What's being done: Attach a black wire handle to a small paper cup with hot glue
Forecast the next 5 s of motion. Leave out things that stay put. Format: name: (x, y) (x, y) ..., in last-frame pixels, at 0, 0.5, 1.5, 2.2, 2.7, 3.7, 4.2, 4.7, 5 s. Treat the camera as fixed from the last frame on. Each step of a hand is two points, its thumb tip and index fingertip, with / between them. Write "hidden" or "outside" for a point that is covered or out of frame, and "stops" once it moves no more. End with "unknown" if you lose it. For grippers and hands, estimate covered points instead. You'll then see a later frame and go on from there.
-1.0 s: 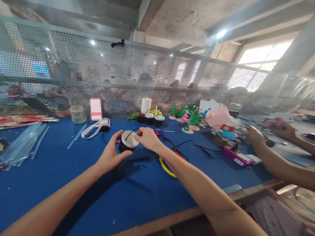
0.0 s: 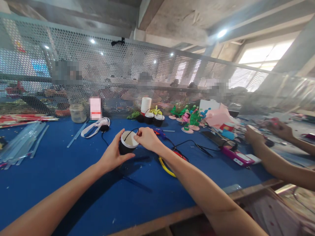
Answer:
black-wrapped paper cup with handle: (128, 144) (125, 147) (122, 150) (154, 109) stops
red and white paper cup: hidden hidden hidden hidden hidden (143, 106) (142, 107) (139, 102) (137, 98)
left hand: (133, 153)/(125, 129) (124, 148)/(131, 137) (120, 132)/(124, 135) (120, 137)/(121, 139) (119, 138)/(121, 140) (117, 139)/(118, 141) (116, 140)/(118, 143) (117, 141)/(119, 143) (116, 140)/(116, 140)
right hand: (136, 137)/(136, 139) (134, 130)/(131, 134) (129, 151)/(129, 148) (156, 108)/(157, 109) (156, 110)/(156, 109) (145, 100)/(144, 100) (141, 104)/(142, 102) unknown

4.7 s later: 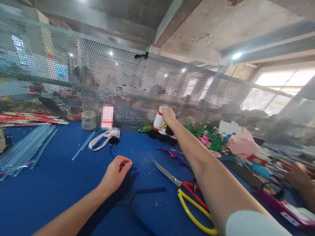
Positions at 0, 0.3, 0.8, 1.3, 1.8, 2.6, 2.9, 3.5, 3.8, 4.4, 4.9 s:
red and white paper cup: (157, 115) (156, 111) (142, 162) (134, 158) (133, 161) (132, 161) (132, 161) (132, 162) (132, 164) (136, 169) (136, 174)
blue hot glue gun: (173, 154) (173, 154) (173, 154) (173, 154) (173, 154) (173, 154) (173, 154) (173, 154) (173, 154) (173, 150) (174, 140)
dark blue scrap strips: (131, 198) (131, 198) (131, 198) (133, 199) (150, 184) (186, 205) (191, 222) (147, 141) (137, 132) (139, 144) (139, 144)
left hand: (131, 162)/(133, 164) (131, 160)/(130, 158) (139, 164)/(136, 163) (128, 152)/(125, 160) (128, 153)/(123, 163) (131, 159)/(128, 160) (131, 158)/(128, 160) (132, 158)/(130, 160) (134, 161)/(131, 162) (138, 163)/(135, 162) (141, 175)/(142, 170)

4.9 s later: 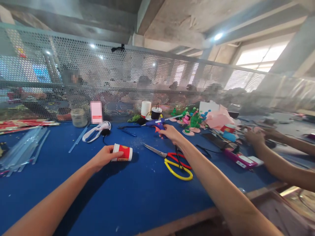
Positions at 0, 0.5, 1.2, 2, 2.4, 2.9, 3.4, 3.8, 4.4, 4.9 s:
red and white paper cup: (123, 153) (118, 160) (117, 162) (117, 162) (117, 163) (117, 164) (115, 160) stops
blue hot glue gun: (157, 125) (145, 141) (146, 157) (147, 156) (147, 156) (147, 156) (149, 150) (147, 149) (146, 152) (147, 149)
left hand: (126, 152)/(128, 150) (122, 162)/(125, 160) (121, 158)/(123, 159) (121, 158)/(124, 159) (122, 159)/(124, 160) (121, 162)/(124, 163) (119, 158)/(120, 161) (119, 157)/(120, 158) stops
right hand: (159, 132)/(158, 131) (144, 151)/(142, 147) (145, 167)/(147, 168) (146, 166)/(147, 166) (146, 165)/(148, 167) (146, 165)/(148, 168) (145, 158)/(152, 166) (145, 156)/(149, 167) (144, 161)/(149, 170) (145, 157)/(149, 167)

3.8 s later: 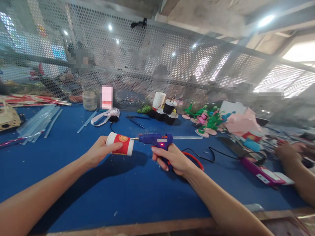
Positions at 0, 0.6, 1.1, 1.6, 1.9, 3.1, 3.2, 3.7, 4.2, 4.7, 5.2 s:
blue hot glue gun: (157, 140) (155, 143) (157, 141) (158, 142) (157, 145) (160, 143) (159, 145) (162, 143) (163, 139) (160, 147) (161, 141)
left hand: (125, 144)/(126, 145) (123, 141)/(125, 142) (124, 143)/(125, 145) (124, 143)/(125, 144) (123, 141)/(125, 141) (125, 143)/(124, 143) (124, 141)/(124, 141) (123, 142)/(123, 142) (125, 147)/(124, 150) (123, 139)/(125, 137) (125, 144)/(124, 145)

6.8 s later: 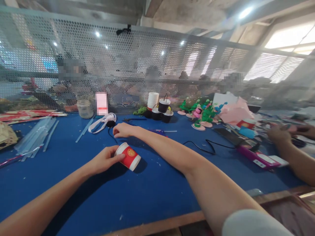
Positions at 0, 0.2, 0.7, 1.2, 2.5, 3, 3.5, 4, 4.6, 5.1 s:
red and white paper cup: (128, 156) (127, 157) (127, 157) (129, 154) (134, 151) (133, 152) (132, 151) stops
ball of black cord: (111, 125) (109, 124) (109, 125) (117, 130) stops
left hand: (127, 155)/(129, 155) (126, 156)/(129, 156) (126, 156)/(126, 154) (127, 151)/(129, 149) (134, 154)/(133, 152) (132, 158)/(132, 159) (131, 159)/(132, 162) stops
right hand: (115, 137)/(115, 136) (112, 140)/(115, 139) (138, 127)/(135, 127) (155, 133)/(155, 133) (142, 152)/(140, 154) (144, 153)/(143, 154) (145, 154)/(145, 156) stops

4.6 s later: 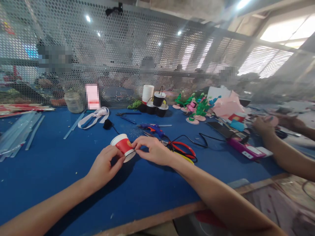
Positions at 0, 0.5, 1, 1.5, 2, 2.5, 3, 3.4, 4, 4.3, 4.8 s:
left hand: (123, 157)/(122, 161) (124, 157)/(122, 161) (124, 155)/(115, 150) (123, 157)/(116, 135) (122, 148)/(117, 148) (124, 149)/(123, 139) (123, 153)/(124, 144) (124, 153)/(125, 144) (125, 152)/(125, 143) (125, 152)/(125, 143) (122, 150)/(123, 142)
right hand: (138, 151)/(137, 154) (138, 151)/(137, 155) (138, 151)/(137, 155) (138, 152)/(136, 155) (138, 150)/(135, 150) (138, 146)/(138, 147) stops

